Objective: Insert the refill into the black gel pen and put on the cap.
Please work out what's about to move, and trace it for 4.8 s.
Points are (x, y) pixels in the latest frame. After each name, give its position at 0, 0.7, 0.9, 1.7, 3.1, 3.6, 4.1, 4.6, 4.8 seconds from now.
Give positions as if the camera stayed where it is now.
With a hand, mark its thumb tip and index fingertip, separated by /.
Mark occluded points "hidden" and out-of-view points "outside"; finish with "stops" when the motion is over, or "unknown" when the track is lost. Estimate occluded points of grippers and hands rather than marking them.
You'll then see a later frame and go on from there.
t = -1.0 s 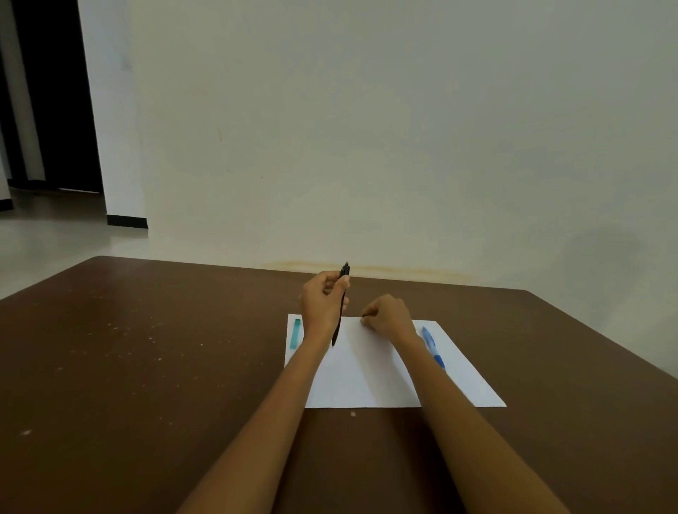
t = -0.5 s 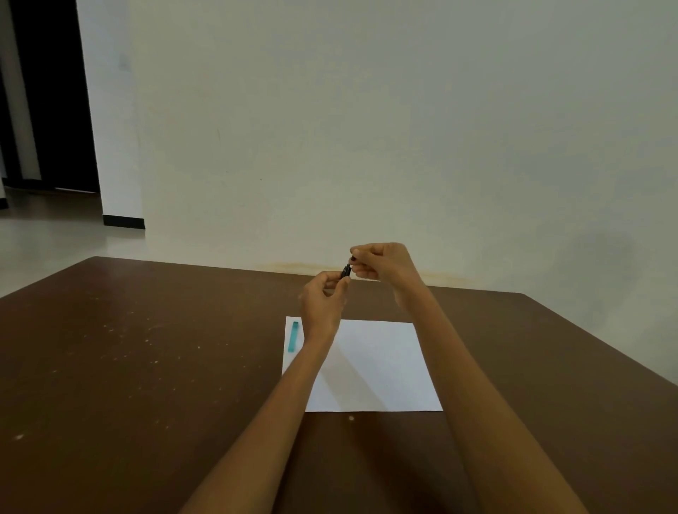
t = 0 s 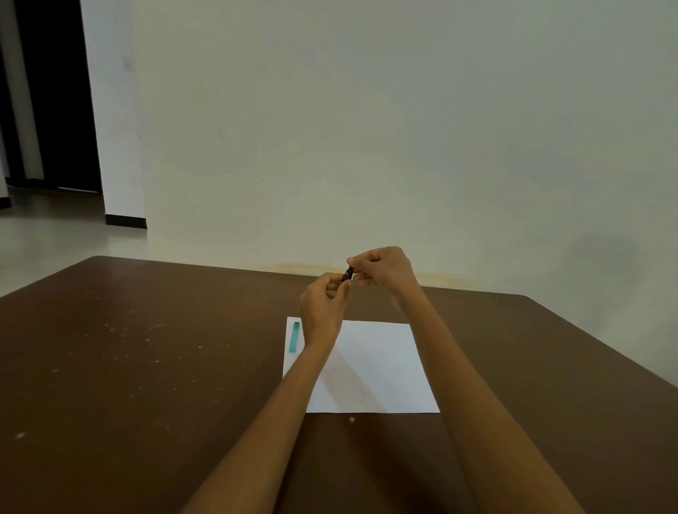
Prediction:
black gel pen: (345, 278) (349, 298) (371, 299) (375, 305) (343, 286) (347, 287) (355, 288) (361, 305) (362, 303)
left hand: (347, 278)/(345, 277) (331, 281)/(327, 298) (311, 312)/(296, 311) (307, 287)/(311, 300) (281, 286)/(319, 284) (291, 281)/(328, 285) (291, 282)/(327, 285) (284, 287)/(321, 287) (285, 286)/(321, 287)
right hand: (350, 258)/(351, 264) (351, 265)/(351, 278) (363, 259)/(359, 270) (386, 260)/(387, 286) (360, 243)/(356, 267) (361, 242)/(360, 266) (373, 242)/(367, 270) (383, 274)/(378, 291) (386, 274)/(379, 290)

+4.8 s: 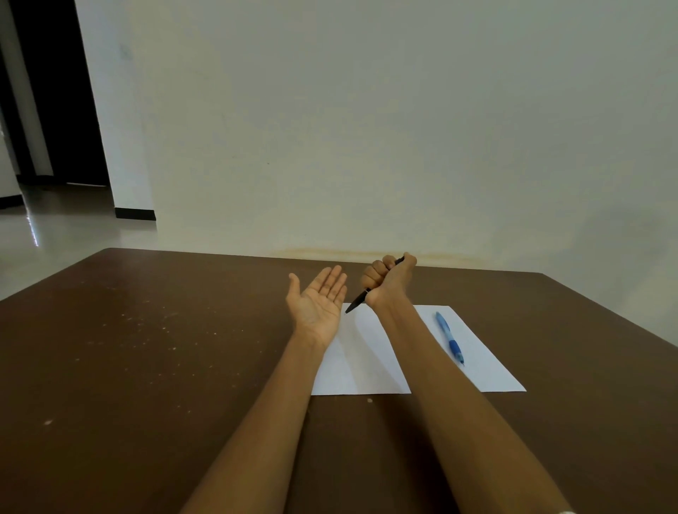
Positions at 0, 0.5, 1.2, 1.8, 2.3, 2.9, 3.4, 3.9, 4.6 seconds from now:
black gel pen: (374, 285) (373, 282) (368, 276) (363, 272) (364, 272) (366, 272) (355, 291) (383, 333) (383, 336)
left hand: (295, 271)/(332, 271) (297, 271)/(334, 270) (296, 269)/(332, 269) (295, 269)/(332, 270) (295, 269)/(331, 271) (295, 270)/(331, 270) (310, 262)/(342, 264) (351, 277)/(364, 286) (360, 285)/(365, 294)
right hand: (398, 255)/(392, 272) (395, 252)/(390, 267) (389, 238)/(385, 258) (382, 228)/(378, 252) (385, 229)/(380, 253) (391, 227)/(381, 253) (366, 258)/(357, 261) (375, 301)/(373, 306) (377, 310)/(380, 311)

